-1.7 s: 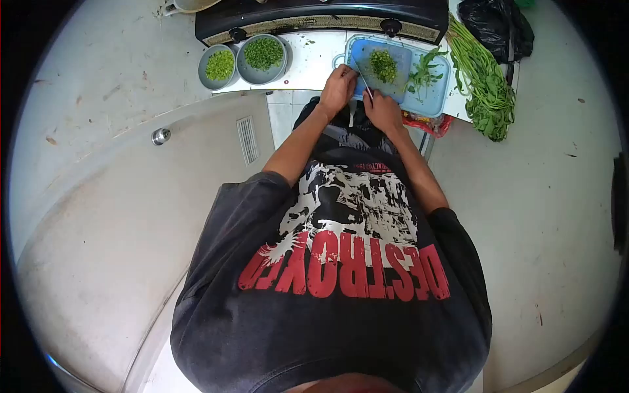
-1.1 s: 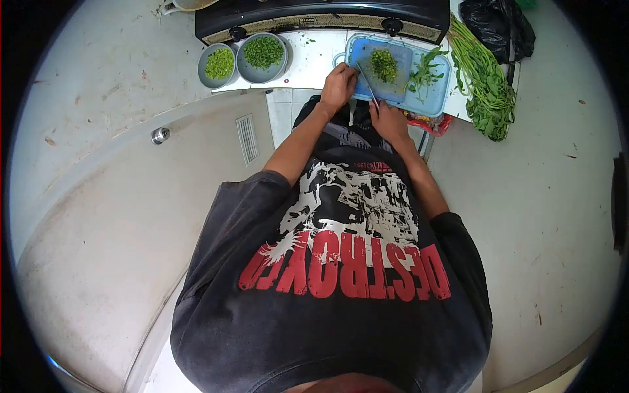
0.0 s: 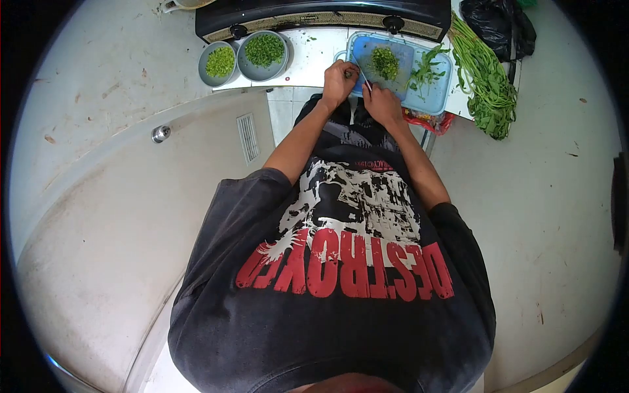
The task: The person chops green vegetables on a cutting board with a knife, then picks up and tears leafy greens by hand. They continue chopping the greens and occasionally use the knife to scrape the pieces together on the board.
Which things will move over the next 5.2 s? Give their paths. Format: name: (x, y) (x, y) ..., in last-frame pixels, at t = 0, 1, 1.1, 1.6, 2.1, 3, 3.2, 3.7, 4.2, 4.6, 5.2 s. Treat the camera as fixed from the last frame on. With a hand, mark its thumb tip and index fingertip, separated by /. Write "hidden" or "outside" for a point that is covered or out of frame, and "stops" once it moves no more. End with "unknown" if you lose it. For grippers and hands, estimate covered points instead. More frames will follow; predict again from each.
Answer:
right hand: (363, 87)/(373, 93) (366, 96)/(377, 102) (370, 101)/(380, 107) (365, 91)/(375, 96) (371, 97)/(380, 103) (368, 99)/(378, 105) (363, 91)/(374, 97) (373, 101)/(383, 106) (361, 91)/(372, 97) (367, 103)/(377, 109) (374, 97)/(383, 103)

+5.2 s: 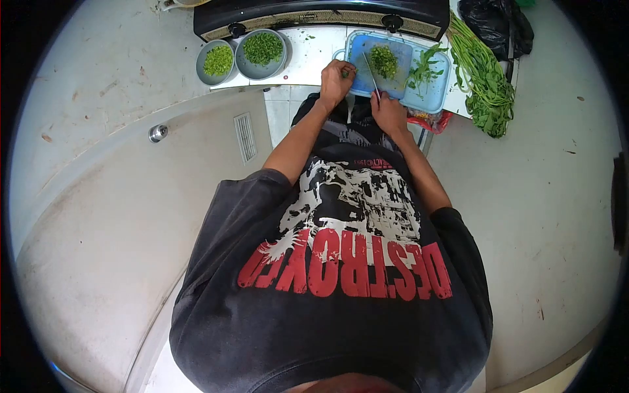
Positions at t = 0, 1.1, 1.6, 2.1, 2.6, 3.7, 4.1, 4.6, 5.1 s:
red-handled kitchen knife: (374, 80) (359, 77) (364, 81) (360, 79) (371, 79) (374, 82) (366, 82) (374, 82) (366, 82)
right hand: (372, 95)/(381, 102) (358, 87)/(367, 94) (364, 95)/(374, 101) (359, 90)/(369, 97) (370, 96)/(379, 103) (373, 97)/(381, 104) (366, 95)/(375, 102) (373, 98)/(382, 105) (366, 95)/(376, 101)

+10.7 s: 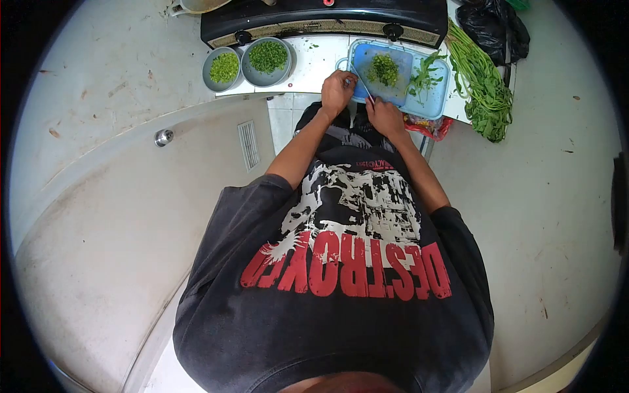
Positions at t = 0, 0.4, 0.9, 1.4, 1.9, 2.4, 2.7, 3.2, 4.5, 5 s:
red-handled kitchen knife: (365, 86) (366, 92) (365, 89) (364, 91) (370, 90) (364, 90) (366, 91) (374, 87) (367, 84) (378, 87)

